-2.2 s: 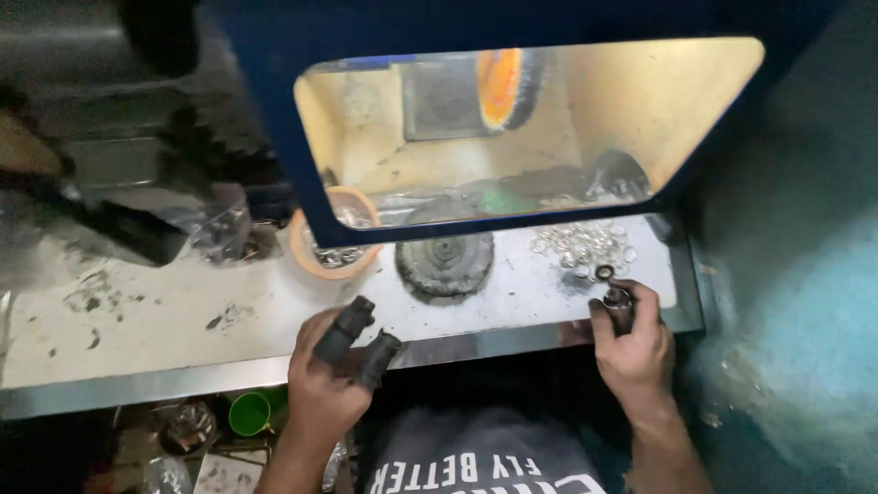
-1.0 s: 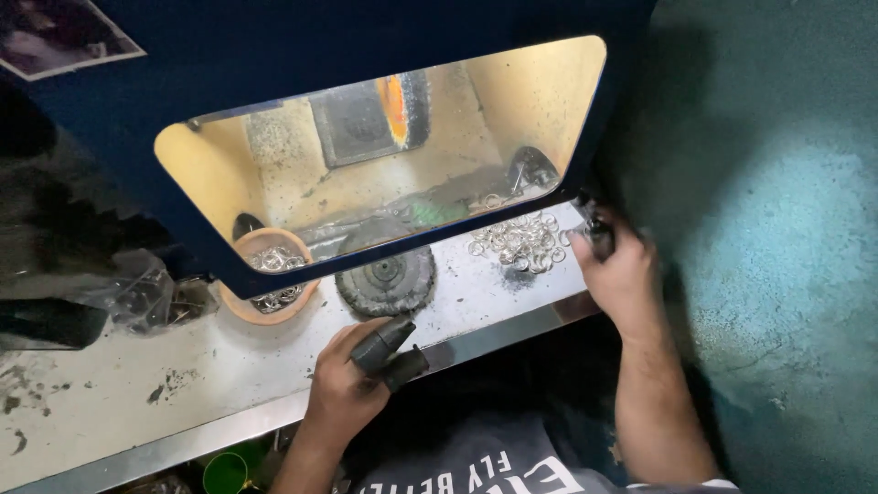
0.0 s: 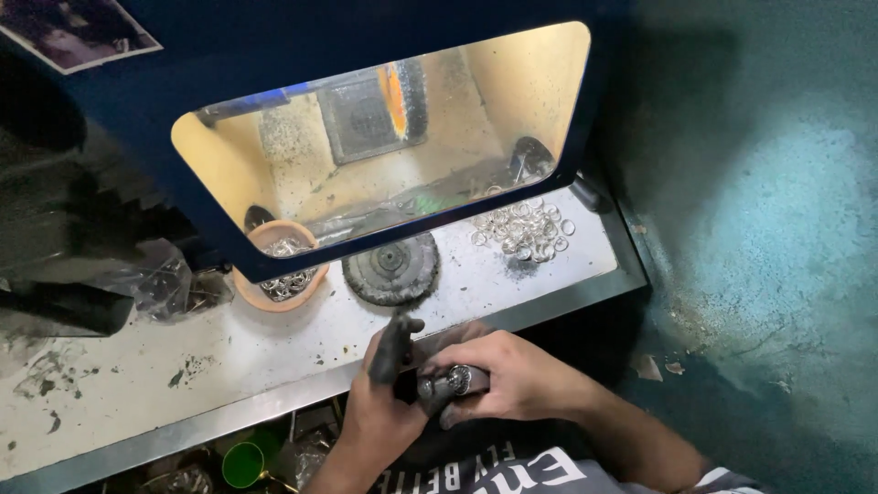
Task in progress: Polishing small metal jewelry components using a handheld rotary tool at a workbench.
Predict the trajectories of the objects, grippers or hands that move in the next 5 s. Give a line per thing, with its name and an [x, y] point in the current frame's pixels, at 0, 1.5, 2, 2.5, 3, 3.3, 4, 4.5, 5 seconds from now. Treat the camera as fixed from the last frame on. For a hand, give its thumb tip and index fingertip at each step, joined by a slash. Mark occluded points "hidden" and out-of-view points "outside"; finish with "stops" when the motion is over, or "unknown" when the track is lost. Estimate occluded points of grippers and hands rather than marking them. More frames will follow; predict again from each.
grey handheld rotary tool: [469, 380] [517, 329] [579, 253] [556, 268] [544, 258] [540, 252] [437, 261] [458, 254] [456, 264]
left hand: [444, 378]/[407, 317] [426, 384]/[419, 320] [409, 337]/[399, 297] [407, 332]/[399, 301] [403, 324]/[393, 305] [402, 321]/[390, 307] [400, 322]/[378, 306] [411, 295]/[398, 288] [408, 298]/[399, 289]
right hand: [443, 416]/[428, 373] [485, 340]/[480, 302] [560, 260]/[571, 232] [532, 271]/[545, 247] [525, 262]/[534, 234] [525, 262]/[527, 230] [421, 285]/[424, 244] [438, 277]/[460, 231] [431, 283]/[460, 244]

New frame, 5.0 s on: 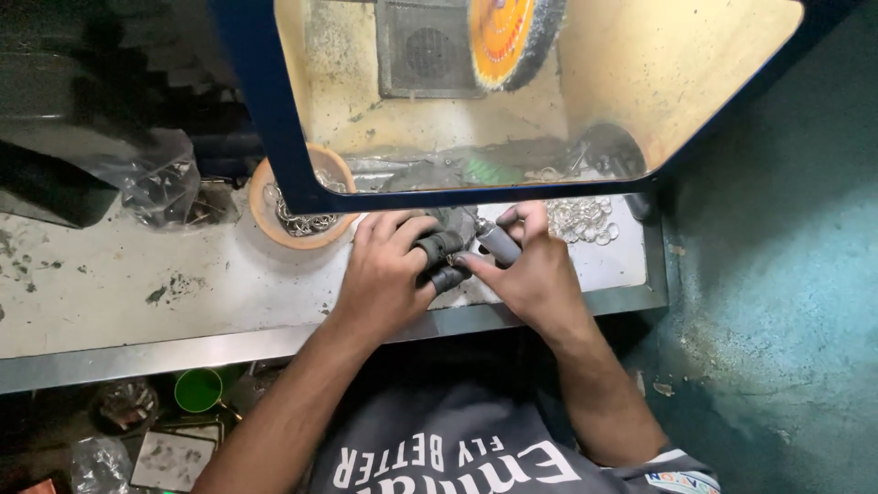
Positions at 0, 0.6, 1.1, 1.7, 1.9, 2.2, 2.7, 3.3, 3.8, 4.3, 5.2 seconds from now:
grey handheld rotary tool: [499, 244] [546, 219] [533, 219] [537, 229] [546, 239] [517, 241] [510, 246] [506, 260] stops
left hand: [438, 269]/[432, 257] [437, 271]/[435, 260] [455, 273]/[438, 258] [454, 273]/[436, 262] [438, 272]/[434, 262] [437, 272]/[433, 261] [449, 267]/[435, 255] [445, 268]/[429, 255] [435, 266]/[428, 255] [444, 266]/[428, 258] [457, 264]/[432, 253]
right hand: [467, 259]/[508, 224] [524, 216]/[560, 215] [517, 217]/[545, 206] [511, 233]/[546, 212] [517, 236]/[550, 218] [478, 252]/[521, 218] [481, 254]/[512, 226] [482, 268]/[502, 248] stops

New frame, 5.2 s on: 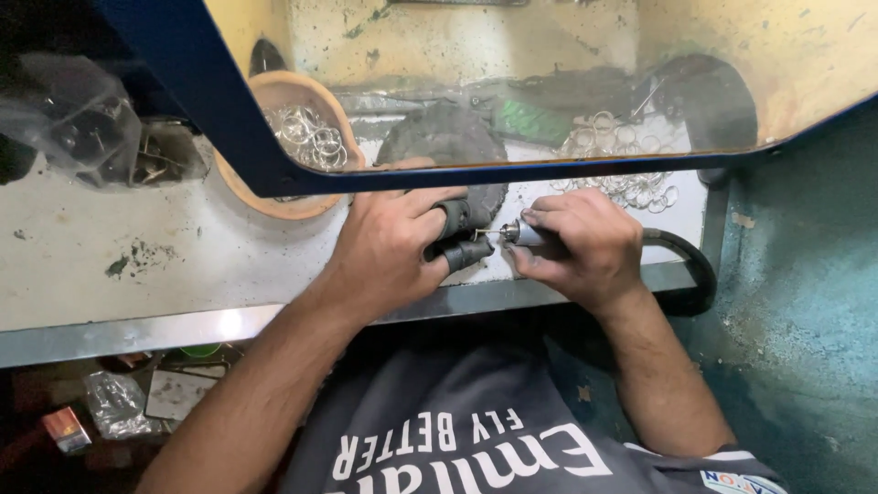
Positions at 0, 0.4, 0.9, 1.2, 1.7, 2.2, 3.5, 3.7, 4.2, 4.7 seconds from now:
left hand: [479, 243]/[449, 229] [471, 241]/[453, 226] [453, 244]/[449, 230] stops

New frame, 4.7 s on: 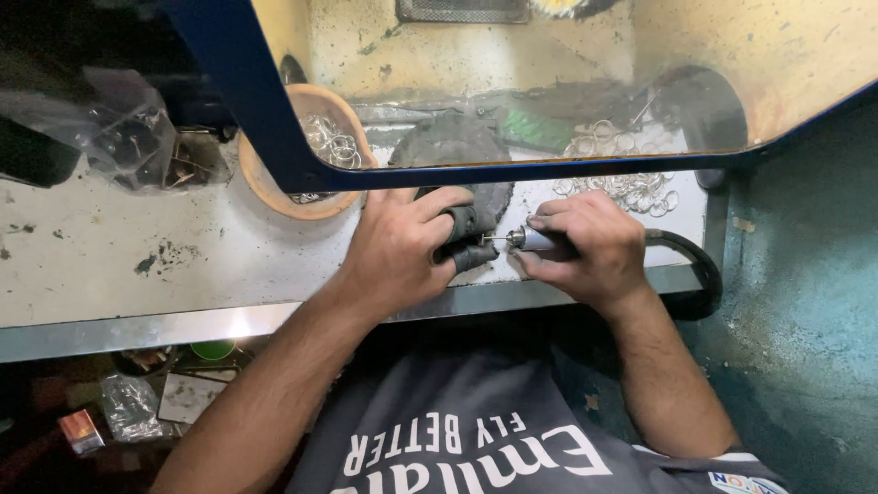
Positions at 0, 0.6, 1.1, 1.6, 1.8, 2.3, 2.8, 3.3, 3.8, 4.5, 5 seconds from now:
grey handheld rotary tool: [542, 240] [542, 239] [563, 247] [610, 254] [609, 256] [603, 260] [603, 259] [602, 260] [607, 261] [625, 261] [627, 264]
left hand: [460, 243]/[455, 234] [468, 243]/[460, 232] [460, 246]/[454, 236] [465, 245]/[458, 234] [462, 249]/[455, 235] [429, 276]/[400, 238] [335, 225]/[257, 165] [325, 211]/[262, 193] [299, 225]/[257, 215] [462, 293]/[458, 251] [474, 299]/[474, 255]
right hand: [515, 243]/[534, 223] [516, 242]/[536, 221] [534, 250]/[557, 230] [570, 255]/[614, 242] [571, 259]/[612, 245] [570, 259]/[611, 241] [568, 260]/[612, 241] [570, 261]/[613, 242] [573, 264]/[615, 247] [592, 266]/[627, 248] [593, 265]/[629, 251]

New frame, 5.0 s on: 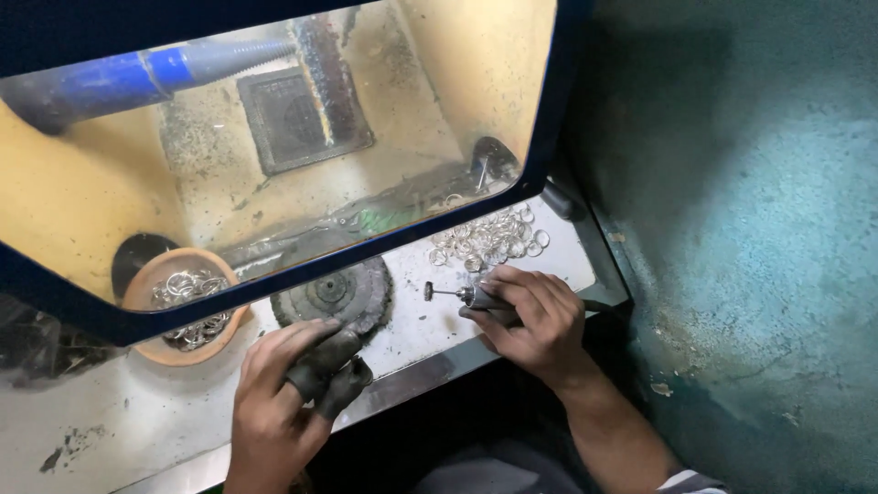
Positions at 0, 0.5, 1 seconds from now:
left hand: [355, 379]/[338, 337] [352, 380]/[343, 337] [350, 386]/[356, 344]

